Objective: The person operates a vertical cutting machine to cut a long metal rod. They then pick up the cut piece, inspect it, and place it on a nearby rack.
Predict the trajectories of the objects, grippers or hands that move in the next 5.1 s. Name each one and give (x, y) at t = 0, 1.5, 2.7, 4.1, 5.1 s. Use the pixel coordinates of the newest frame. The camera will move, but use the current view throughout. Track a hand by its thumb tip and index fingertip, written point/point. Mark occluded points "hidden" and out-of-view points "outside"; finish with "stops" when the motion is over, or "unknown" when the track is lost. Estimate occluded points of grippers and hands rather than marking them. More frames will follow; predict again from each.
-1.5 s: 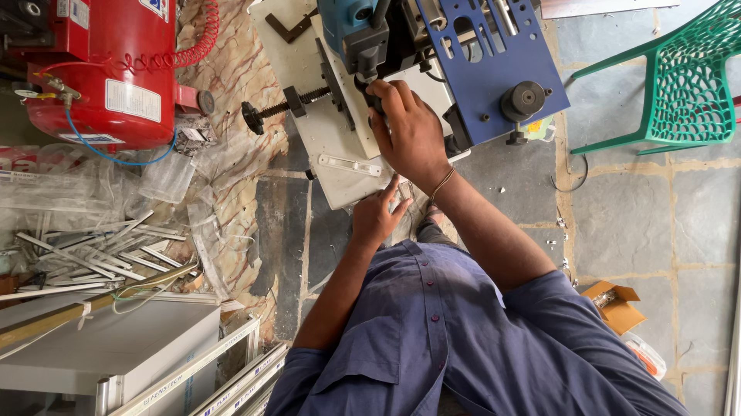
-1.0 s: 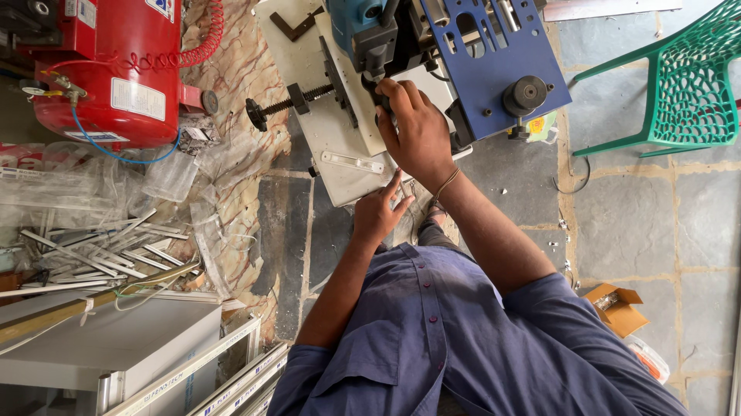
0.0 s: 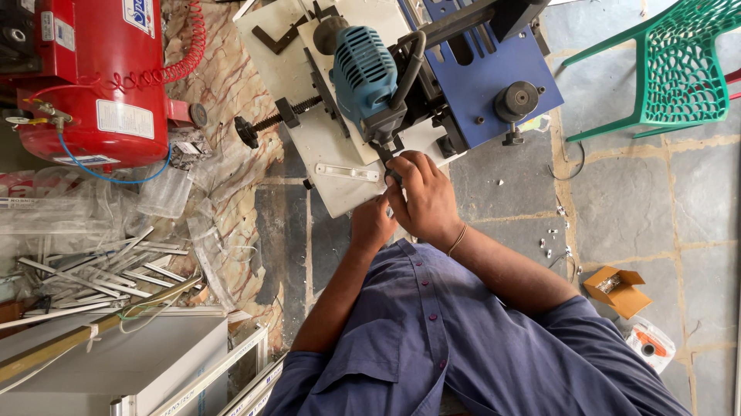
teal router head with black handle: (366, 81) (342, 29) (369, 82) (345, 27) (374, 75)
left hand: (399, 207)/(394, 192) (410, 205)/(395, 173) (402, 210)/(396, 192) (411, 207)/(396, 177) (408, 211)/(397, 191)
right hand: (391, 180)/(393, 162) (366, 114)/(368, 97) (392, 182)/(396, 162) (368, 119)/(372, 101) (396, 173)/(401, 157)

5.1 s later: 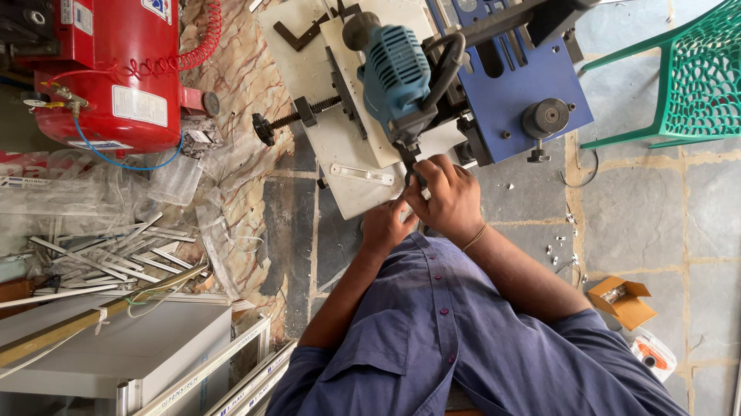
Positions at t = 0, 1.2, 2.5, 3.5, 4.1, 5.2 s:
teal router head with black handle: (396, 79) (376, 56) (374, 36) (382, 87) (372, 64) (371, 29)
left hand: (418, 214)/(409, 194) (419, 211)/(407, 204) (421, 209)/(407, 181) (408, 204)/(399, 180) (414, 214)/(405, 201) (422, 209)/(409, 177)
right hand: (411, 179)/(419, 164) (392, 155)/(398, 138) (392, 137)/(397, 118) (400, 187)/(406, 172) (391, 167)/(397, 150) (389, 125)/(393, 103)

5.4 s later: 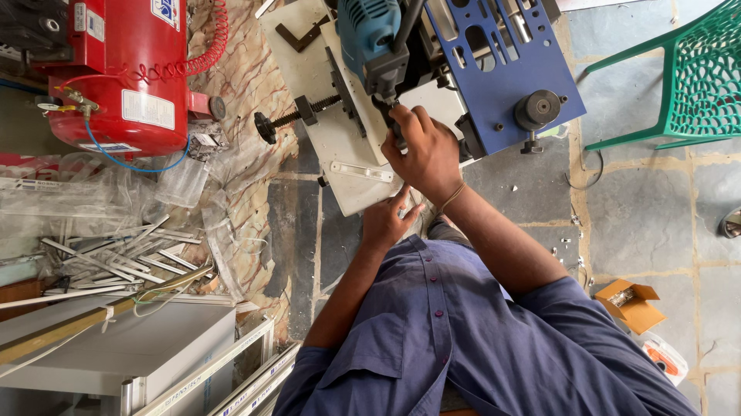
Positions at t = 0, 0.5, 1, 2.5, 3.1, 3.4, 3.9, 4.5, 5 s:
teal router head with black handle: (373, 35) (396, 77) (385, 79) (366, 37) (389, 65) (393, 76) (384, 76) (371, 46) (368, 36)
left hand: (422, 208)/(410, 179) (416, 211)/(407, 200) (411, 209)/(405, 186) (422, 207)/(409, 173) (419, 208)/(407, 182) (416, 213)/(406, 202) (413, 210)/(405, 187) (424, 207)/(410, 179) (426, 205)/(412, 171)
right hand: (392, 133)/(396, 110) (412, 177)/(419, 160) (401, 181)/(408, 162) (387, 116)/(391, 92) (404, 159)/(413, 140) (409, 174)/(418, 157) (401, 181)/(408, 157) (389, 139)/(395, 113) (389, 117)/(397, 84)

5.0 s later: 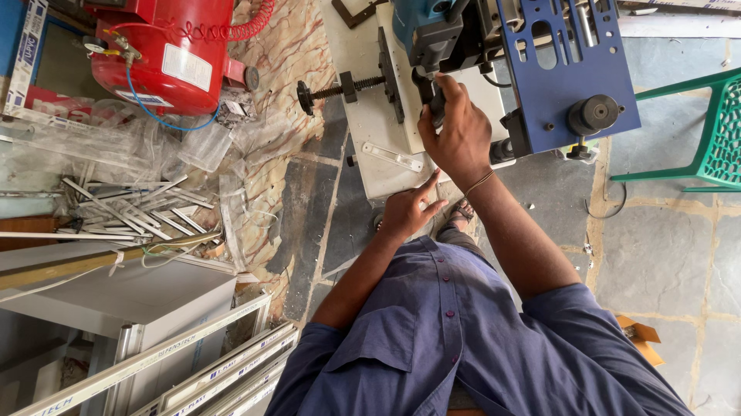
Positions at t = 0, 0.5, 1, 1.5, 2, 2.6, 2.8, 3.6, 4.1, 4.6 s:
teal router head with black handle: (425, 21) (432, 13) (445, 44) (443, 64) (439, 62) (422, 3) (423, 5) (440, 28) (449, 58) (436, 62)
left hand: (446, 205)/(438, 168) (445, 204)/(438, 168) (441, 206)/(432, 175) (432, 211)/(428, 187) (432, 211)/(427, 193) (442, 205)/(434, 171) (441, 206)/(434, 169) (441, 205)/(432, 171) (437, 208)/(429, 180) (428, 211)/(423, 197)
right hand: (428, 107)/(445, 74) (430, 111)/(441, 87) (437, 159)/(443, 140) (432, 176)/(440, 159) (428, 171)/(436, 156) (413, 112)/(422, 93) (413, 114)/(422, 98) (428, 137)/(434, 123) (433, 173)/(440, 162) (419, 177)/(427, 168)

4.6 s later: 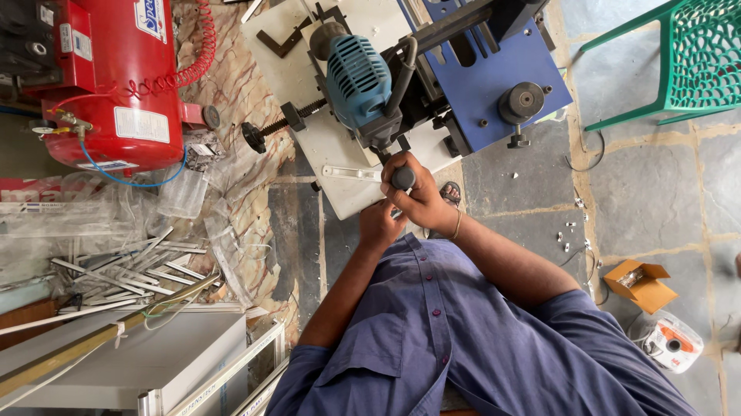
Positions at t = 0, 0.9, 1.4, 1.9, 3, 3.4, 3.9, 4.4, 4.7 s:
teal router head with black handle: (359, 86) (335, 38) (356, 61) stops
long thin metal rod: hidden (395, 178) (416, 200) (450, 228) (565, 284) (559, 245) (547, 218) (530, 204) (527, 209)
left hand: (409, 210)/(400, 198) (419, 211)/(411, 186) (446, 265)/(448, 252) (443, 248)/(444, 239) (563, 282)/(566, 267) (560, 277)/(562, 262) (544, 255)/(550, 237) (531, 237)/(536, 221) (528, 234)/(530, 219)
right hand: (384, 187)/(390, 176) (357, 127)/(362, 115) (420, 215)/(423, 197) (480, 270)/(482, 262) (580, 388)/(572, 381) (556, 347)/(552, 341) (535, 321)/(537, 314) (544, 309)/(547, 300) (547, 305)/(548, 298)

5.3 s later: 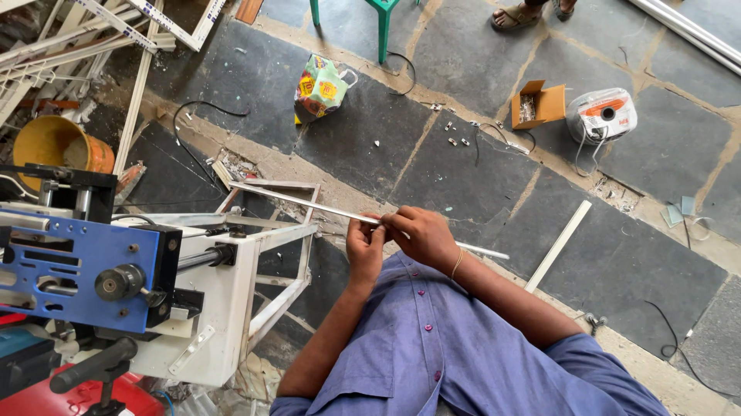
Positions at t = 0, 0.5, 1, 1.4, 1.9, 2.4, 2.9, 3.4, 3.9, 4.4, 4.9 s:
long thin metal rod: (370, 221) (384, 224) (388, 231) (408, 242) (403, 236) (410, 222) (426, 215) (422, 209) (412, 211) (415, 215) (416, 221)
left hand: (382, 225)/(377, 217) (381, 223)/(382, 216) (377, 228)/(376, 220) (390, 230)/(390, 223) (381, 214)/(381, 210) (397, 196)/(396, 198) (419, 200)/(422, 202) (422, 200)/(425, 201) (413, 203)/(413, 205) (414, 208)/(417, 207) (378, 160)/(388, 170)
right hand: (389, 230)/(385, 220) (394, 230)/(388, 222) (392, 235)/(385, 226) (401, 242)/(399, 230) (396, 236)/(396, 226) (406, 220)/(411, 217) (425, 217)/(427, 214) (425, 218)/(428, 216) (420, 223)/(416, 224) stops

